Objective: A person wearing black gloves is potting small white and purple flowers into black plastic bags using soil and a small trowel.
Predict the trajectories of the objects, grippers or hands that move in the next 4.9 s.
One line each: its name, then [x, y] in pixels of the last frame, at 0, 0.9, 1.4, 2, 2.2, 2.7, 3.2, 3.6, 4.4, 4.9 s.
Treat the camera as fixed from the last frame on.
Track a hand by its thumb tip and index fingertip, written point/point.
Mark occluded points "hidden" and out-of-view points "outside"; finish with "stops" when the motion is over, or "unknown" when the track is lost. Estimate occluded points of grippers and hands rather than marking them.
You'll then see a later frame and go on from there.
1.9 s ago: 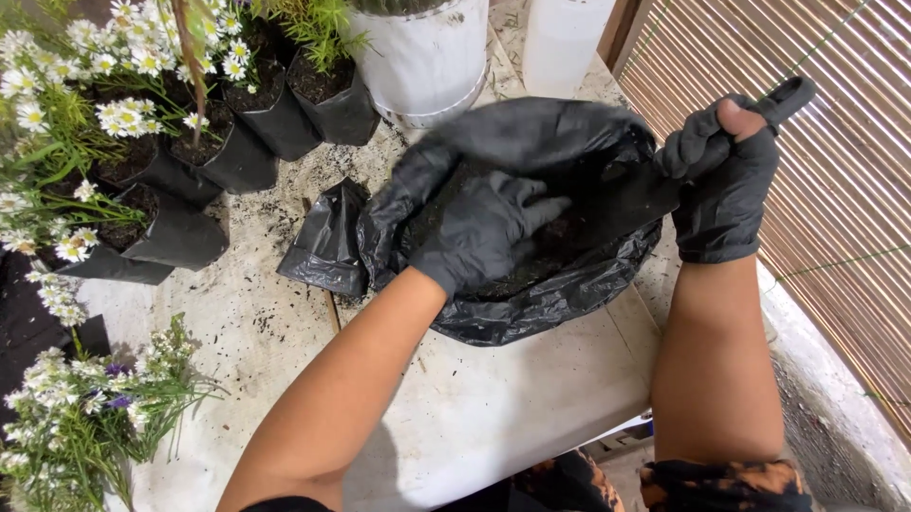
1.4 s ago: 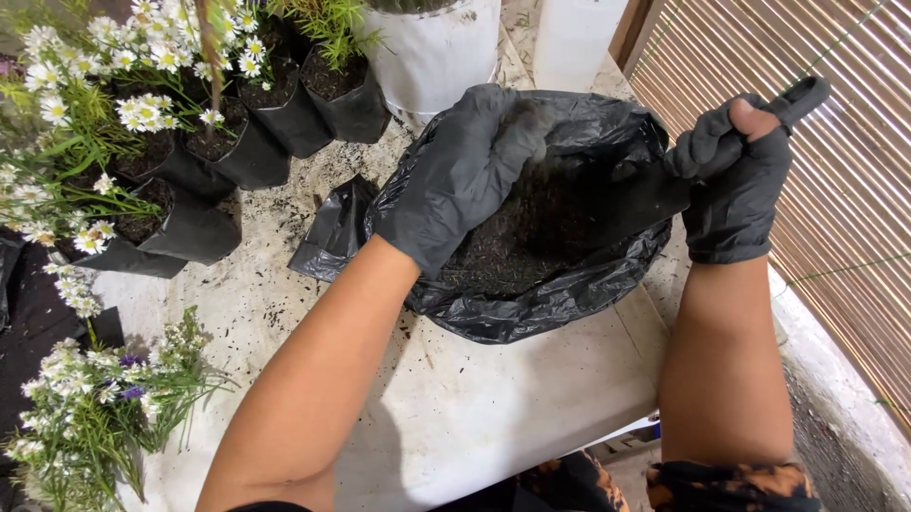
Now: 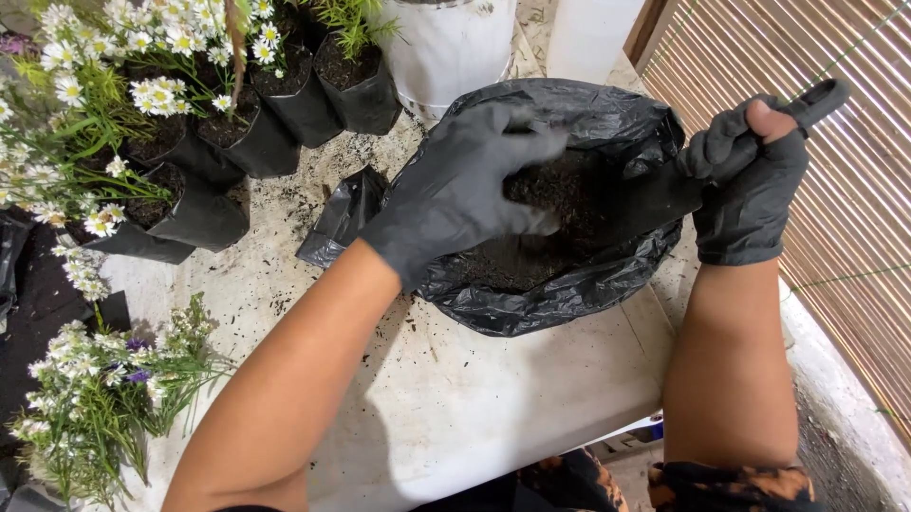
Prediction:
left hand: [560, 231]/[551, 157] [528, 277]/[565, 173] [549, 173]/[579, 127] [568, 172]/[534, 126] [607, 248]/[611, 150] [539, 192]/[561, 162] [551, 227]/[553, 166] [517, 269]/[521, 141] [580, 194]/[592, 134] [530, 285]/[521, 151]
right hand: [749, 112]/[736, 139] [746, 118]/[736, 133] [747, 120]/[740, 96] [743, 118]/[735, 97] [747, 117]/[736, 97] [746, 117]/[731, 97] [744, 119]/[728, 99] stops

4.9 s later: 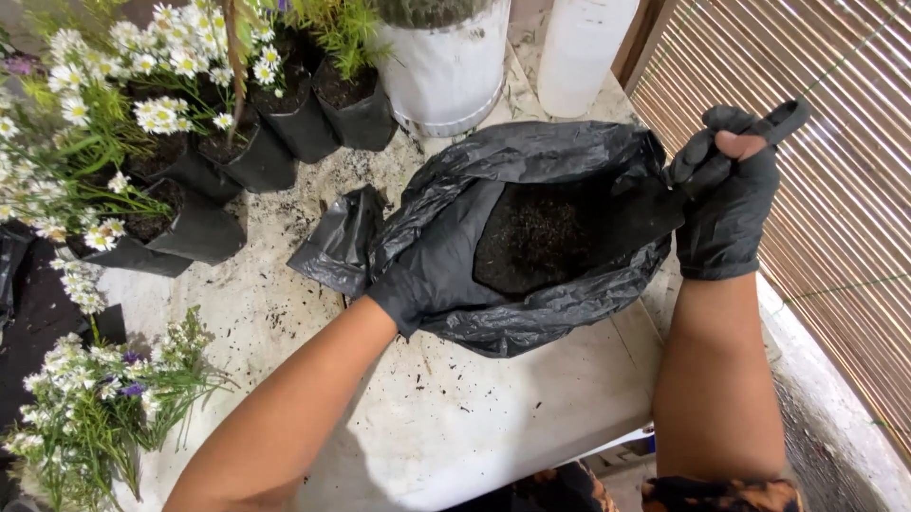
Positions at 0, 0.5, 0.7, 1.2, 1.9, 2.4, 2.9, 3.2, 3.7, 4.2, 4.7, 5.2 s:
large black plastic bag of soil: [527, 238] [530, 237] [531, 232] [532, 233] [525, 238] [518, 239] [539, 224] [535, 230] [536, 233] [522, 239] stops
left hand: [525, 302]/[514, 172] [536, 248]/[556, 194] [526, 193]/[533, 164] [609, 266]/[621, 218] [579, 173]/[586, 143] [515, 299]/[457, 183] [565, 279]/[566, 173] [561, 235]/[566, 171] [649, 266]/[634, 190] [561, 231]/[558, 203] [598, 183]/[604, 135] [502, 307]/[515, 188]
right hand: [721, 141]/[705, 124] [722, 138]/[709, 119] [722, 137]/[707, 117] [729, 138]/[711, 120] [722, 138]/[704, 118] [717, 140]/[700, 116] [693, 141]/[689, 123] [691, 140]/[688, 121] [695, 141]/[688, 124] [686, 143]/[678, 125] stops

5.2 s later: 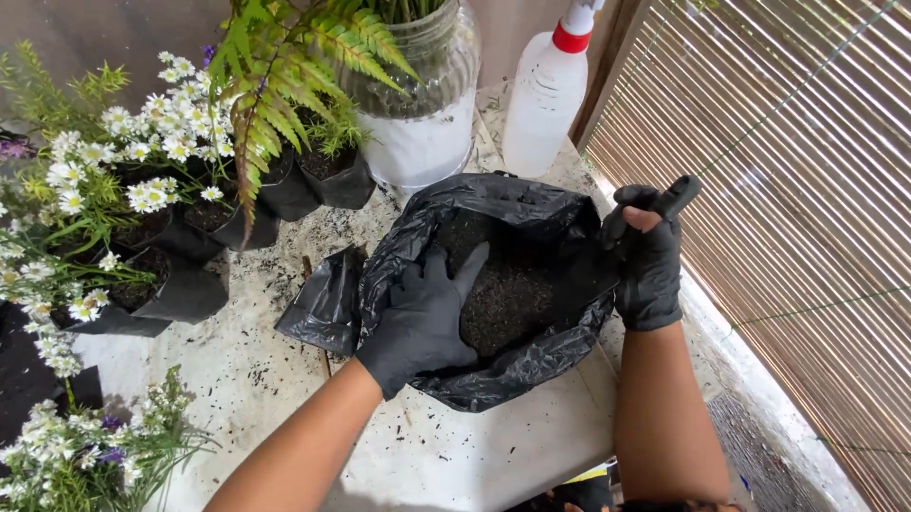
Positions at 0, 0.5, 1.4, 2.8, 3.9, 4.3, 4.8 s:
black hand trowel: [621, 247] [623, 250] [623, 252] [618, 251] [648, 252] stops
left hand: [472, 358]/[481, 249] [495, 320]/[485, 247] [421, 366]/[421, 320] [513, 284]/[523, 219] [528, 279]/[534, 236] [459, 349]/[497, 255] [520, 310]/[509, 241]
right hand: [623, 215]/[615, 197] [625, 214]/[616, 196] [624, 217]/[614, 199] [618, 213]/[608, 197] [640, 201]/[642, 193] stops

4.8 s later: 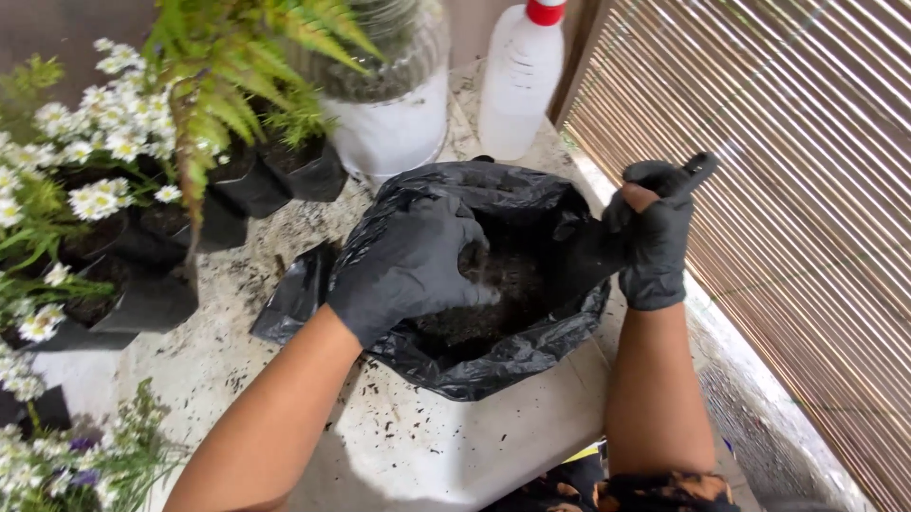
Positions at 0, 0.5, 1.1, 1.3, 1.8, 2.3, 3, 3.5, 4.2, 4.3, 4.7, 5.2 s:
left hand: [503, 297]/[489, 226] [511, 304]/[498, 239] [459, 315]/[472, 223] [425, 342]/[448, 238] [465, 276]/[478, 216] [482, 306]/[510, 259] [465, 349]/[467, 237] [466, 294]/[470, 248] [475, 347]/[527, 274] [475, 335]/[511, 277] [501, 300]/[503, 253] [502, 327]/[510, 287]

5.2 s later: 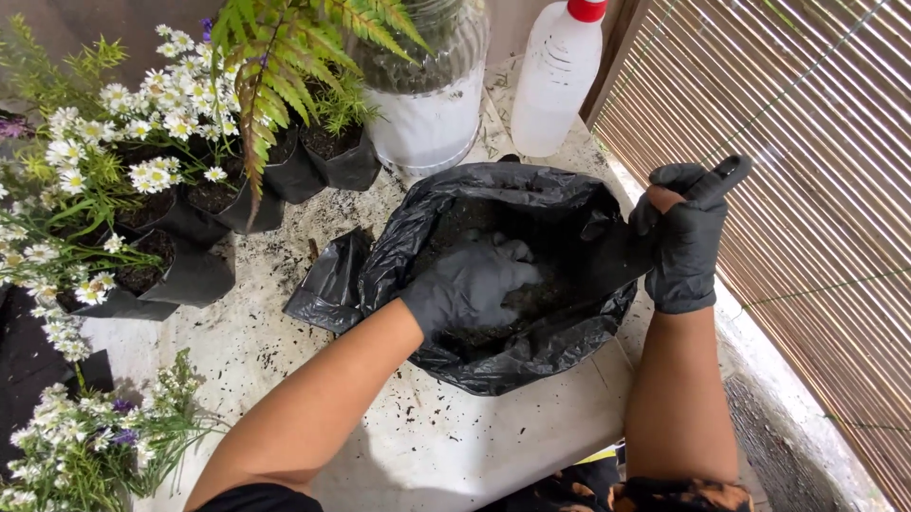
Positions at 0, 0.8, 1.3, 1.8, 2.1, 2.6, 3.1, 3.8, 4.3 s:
black hand trowel: [658, 233] [662, 229] [663, 232] [661, 230] [662, 232] [662, 229] [660, 231] [660, 229] [626, 300]
left hand: [527, 321]/[536, 283] [458, 328]/[492, 243] [492, 271]/[515, 208] [501, 299]/[525, 248] [518, 269]/[518, 242] [451, 364]/[456, 305] [419, 324]/[433, 321] [533, 304]/[537, 207] [427, 264]/[441, 226]
right hand: [650, 185]/[652, 174] [656, 172]/[648, 171] [653, 179]/[650, 168] [652, 189]/[655, 180] [652, 191]/[654, 181] [652, 189]/[654, 179] [651, 187]/[652, 177] [643, 195]/[646, 177] [604, 301]/[617, 313]

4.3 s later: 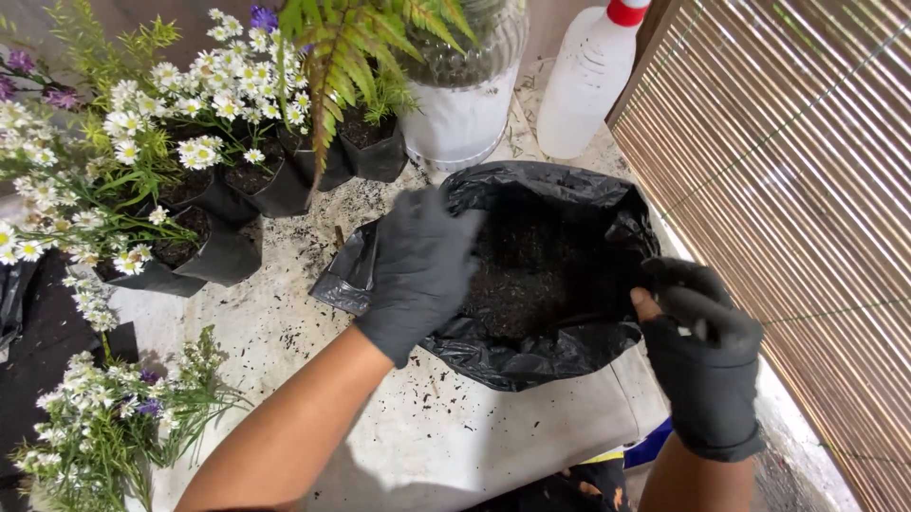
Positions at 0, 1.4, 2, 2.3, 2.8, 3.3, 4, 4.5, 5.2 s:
black hand trowel: [658, 296] [657, 305] [648, 285] [666, 268] [603, 224] [647, 214] [641, 270] [648, 265] [543, 211]
small black plastic planting bag: [347, 273] [358, 245] [378, 223] [411, 220] [444, 206] [429, 211] [411, 215] [429, 219] [420, 211]
left hand: [461, 253]/[476, 217] [310, 241]/[329, 224] [349, 236]/[370, 198] [419, 233]/[406, 197] [441, 224]/[449, 187] [409, 215]/[422, 187] [382, 211]/[390, 181] [399, 220]/[421, 188] [412, 217]/[420, 183]
right hand: [635, 296]/[648, 307] [654, 297]/[666, 284] [653, 281]/[651, 271] [678, 266]/[669, 251] [602, 218]/[602, 196] [629, 220]/[659, 220] [635, 264]/[651, 254] [655, 261]/[654, 252] [512, 213]/[546, 181]

